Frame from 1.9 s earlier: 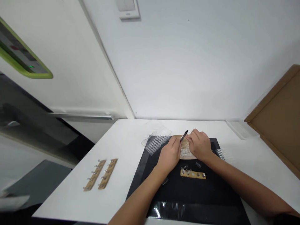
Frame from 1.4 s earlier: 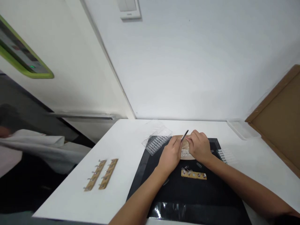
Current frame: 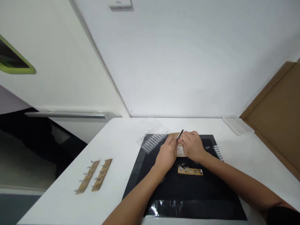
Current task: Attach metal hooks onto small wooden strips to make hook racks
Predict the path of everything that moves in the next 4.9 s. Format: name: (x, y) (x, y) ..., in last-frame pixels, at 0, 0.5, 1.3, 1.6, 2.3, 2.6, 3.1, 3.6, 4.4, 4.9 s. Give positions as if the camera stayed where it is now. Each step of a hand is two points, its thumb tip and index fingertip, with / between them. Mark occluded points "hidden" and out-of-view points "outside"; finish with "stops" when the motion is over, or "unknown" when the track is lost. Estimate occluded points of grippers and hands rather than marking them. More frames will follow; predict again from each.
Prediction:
black curved nail file: (179, 137) (177, 134) (178, 135) (179, 135) (177, 134) (177, 134) (178, 134) (178, 135) (165, 132) (148, 156)
clear artificial nail tip: (179, 141) (180, 131) (180, 134) (180, 134) (178, 137) (178, 136) (179, 137) (179, 139) (198, 142) (196, 156)
left hand: (177, 141)/(182, 138) (178, 140)/(181, 136) (178, 140)/(182, 138) (178, 140)/(181, 139) (177, 140)/(180, 138) (177, 140)/(180, 137) (177, 140)/(181, 137) (178, 140)/(180, 138) (166, 140)/(164, 131) (187, 148)/(187, 151)
right hand: (180, 137)/(182, 141) (183, 133)/(184, 138) (182, 134)/(183, 138) (182, 134)/(183, 139) (180, 136)/(182, 140) (180, 135)/(182, 139) (181, 134)/(182, 138) (181, 135)/(183, 139) (200, 142)/(204, 147) (199, 156)/(204, 162)

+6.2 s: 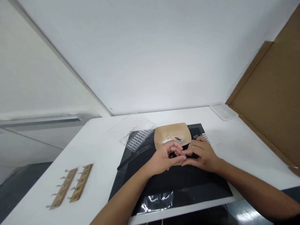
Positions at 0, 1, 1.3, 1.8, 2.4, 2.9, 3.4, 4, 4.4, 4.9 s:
left hand: (187, 158)/(182, 151) (183, 161)/(184, 162) (185, 164)/(187, 164) (184, 162)/(186, 163) (183, 162)/(185, 161) (184, 162)/(185, 160) (185, 162)/(185, 160) (184, 161)/(183, 160) (183, 161)/(184, 160) (185, 164)/(191, 158)
right hand: (181, 164)/(186, 155) (181, 168)/(187, 157) (181, 167)/(187, 158) (182, 168)/(186, 157) (184, 167)/(188, 156) (185, 167)/(188, 156) (184, 167)/(188, 156) (184, 165)/(188, 155) (184, 166)/(187, 154) (190, 147)/(191, 148)

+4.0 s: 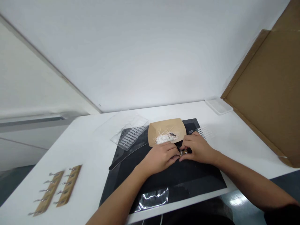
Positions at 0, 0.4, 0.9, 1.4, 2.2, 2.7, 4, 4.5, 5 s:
black curved nail file: (127, 154) (127, 154) (127, 154) (127, 154) (127, 154) (131, 150) (163, 125) stops
clear artificial nail tip: hidden hidden hidden (179, 147) (183, 143) (186, 131) (168, 125) (165, 126) (164, 127)
left hand: (178, 157)/(178, 156) (178, 157)/(179, 156) (180, 160)/(186, 154) (166, 140)/(165, 141) (140, 132)/(140, 137) (130, 154)/(127, 154) (160, 133)/(161, 131) stops
right hand: (179, 161)/(183, 150) (178, 162)/(182, 150) (185, 142)/(186, 144) (180, 150)/(178, 147) (184, 143)/(184, 143) (189, 131)/(188, 134) (170, 122)/(171, 127) (168, 124)/(169, 129) (167, 125)/(168, 131)

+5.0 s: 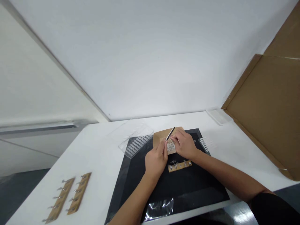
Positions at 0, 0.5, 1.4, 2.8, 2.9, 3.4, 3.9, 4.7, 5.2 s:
black curved nail file: (169, 136) (168, 136) (168, 137) (169, 136) (168, 136) (167, 136) (167, 136) (148, 157) (136, 171)
clear artificial nail tip: (170, 137) (169, 139) (169, 139) (170, 137) (170, 135) (168, 138) (169, 138) (193, 159) (193, 162)
left hand: (166, 144)/(167, 141) (166, 144)/(167, 141) (166, 145)/(167, 142) (166, 145)/(167, 141) (166, 144)/(166, 141) (165, 144)/(165, 141) (163, 143)/(164, 141) (155, 164)/(156, 161) (194, 165)/(192, 165)
right hand: (173, 136)/(174, 141) (172, 136)/(174, 141) (172, 136)/(174, 141) (171, 136)/(174, 141) (171, 136)/(174, 141) (170, 138)/(172, 142) (171, 137)/(173, 141) (195, 160)/(193, 158) (192, 164)/(192, 164)

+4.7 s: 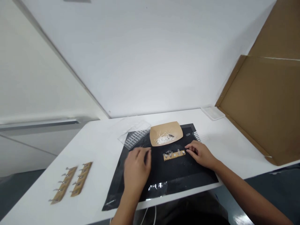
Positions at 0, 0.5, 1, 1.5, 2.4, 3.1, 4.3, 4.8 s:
black curved nail file: (145, 147) (132, 161) stops
left hand: (150, 151)/(151, 149) (186, 153)/(185, 153) (184, 152)/(183, 155) (183, 151)/(183, 154) (183, 151)/(183, 154) (182, 151)/(183, 154) (183, 153)/(184, 155) (184, 154)/(185, 154)
right hand: (188, 150)/(186, 148) (185, 154)/(185, 153) stops

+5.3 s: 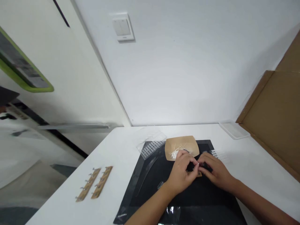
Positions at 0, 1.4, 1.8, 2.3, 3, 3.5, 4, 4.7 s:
left hand: (197, 165)/(198, 166) (198, 166)/(201, 167) (197, 166)/(199, 169) (196, 166)/(197, 170) (197, 166)/(199, 169) (194, 166)/(197, 170) (196, 167)/(198, 170) (199, 168)/(200, 172)
right hand: (199, 166)/(198, 168) (201, 167)/(201, 173) (199, 168)/(200, 173) (199, 169)/(199, 175) (200, 167)/(200, 174) (198, 169)/(198, 174) (199, 167)/(200, 177) (201, 168)/(202, 178)

